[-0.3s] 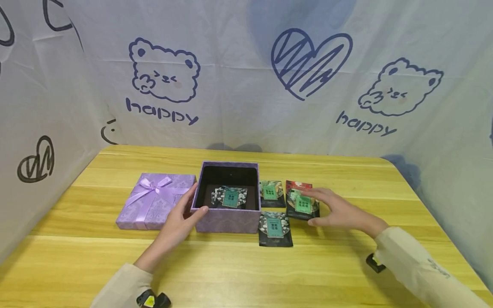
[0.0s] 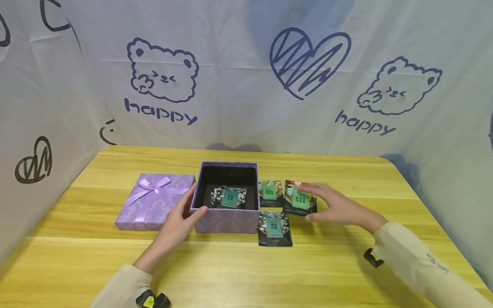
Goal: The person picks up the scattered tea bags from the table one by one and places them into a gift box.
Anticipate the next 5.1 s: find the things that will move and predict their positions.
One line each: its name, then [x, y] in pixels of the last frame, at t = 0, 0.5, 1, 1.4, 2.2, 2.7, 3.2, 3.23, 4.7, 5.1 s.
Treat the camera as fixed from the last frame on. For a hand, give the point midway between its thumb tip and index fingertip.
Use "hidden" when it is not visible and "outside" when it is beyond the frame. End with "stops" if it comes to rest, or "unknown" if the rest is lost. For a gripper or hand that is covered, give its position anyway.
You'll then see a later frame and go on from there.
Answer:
green and black tea bag: [300, 200] [298, 192] [291, 188] [283, 186] [261, 180] [245, 182] [229, 181] [229, 181] [226, 202] [226, 202]
right hand: [297, 200] [295, 193] [289, 188] [281, 185] [260, 179] [245, 181] [230, 181] [229, 180] [224, 185] [232, 176]

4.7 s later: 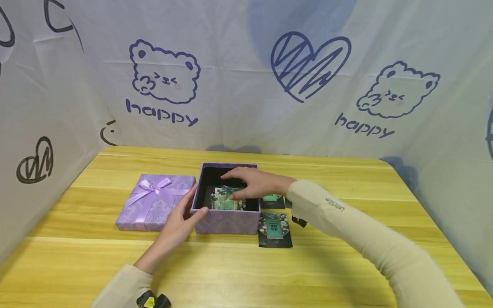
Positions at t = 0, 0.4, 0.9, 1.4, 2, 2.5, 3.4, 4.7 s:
red and black tea bag: [302, 197] [302, 197] [302, 197] [302, 197] [301, 195] [302, 195] [303, 192] [298, 187]
right hand: [225, 186] [233, 178] [257, 170] [278, 180] [291, 194] [295, 196] [296, 191] [292, 185]

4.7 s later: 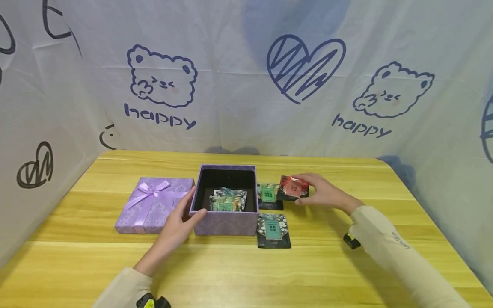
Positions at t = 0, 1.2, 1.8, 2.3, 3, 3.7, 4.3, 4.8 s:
red and black tea bag: [293, 188] [275, 189] [250, 181] [233, 185] [224, 186] [224, 197] stops
right hand: [290, 186] [273, 185] [249, 179] [232, 185] [223, 183] [224, 183] [230, 176] [255, 178]

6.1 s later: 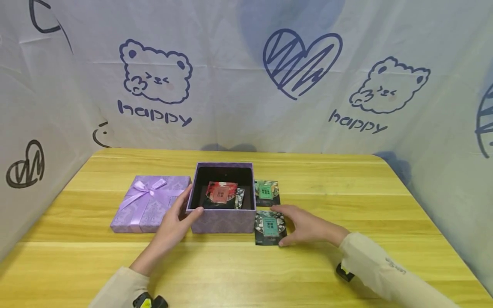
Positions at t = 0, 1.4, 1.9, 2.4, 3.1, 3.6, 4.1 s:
teal and black tea bag: [270, 228] [273, 224] [275, 217] [276, 203] [272, 187] [257, 176] [244, 173]
right hand: [271, 221] [273, 223] [275, 215] [276, 202] [273, 186] [258, 175] [244, 170]

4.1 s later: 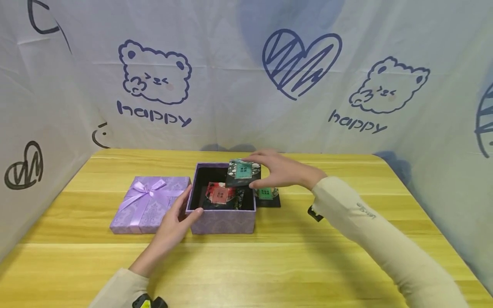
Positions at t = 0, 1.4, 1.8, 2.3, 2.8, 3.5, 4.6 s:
teal and black tea bag: [243, 174] [211, 190] [212, 200] stops
right hand: [244, 171] [213, 188] [213, 188] [225, 176] [251, 163] [264, 186] [265, 192]

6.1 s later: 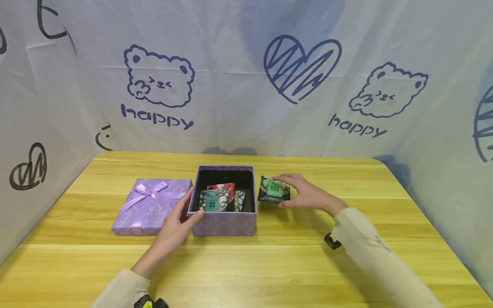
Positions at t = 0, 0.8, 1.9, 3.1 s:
green and black tea bag: [274, 190] [276, 188] [255, 182] [225, 184]
right hand: [273, 189] [276, 188] [256, 183] [226, 183]

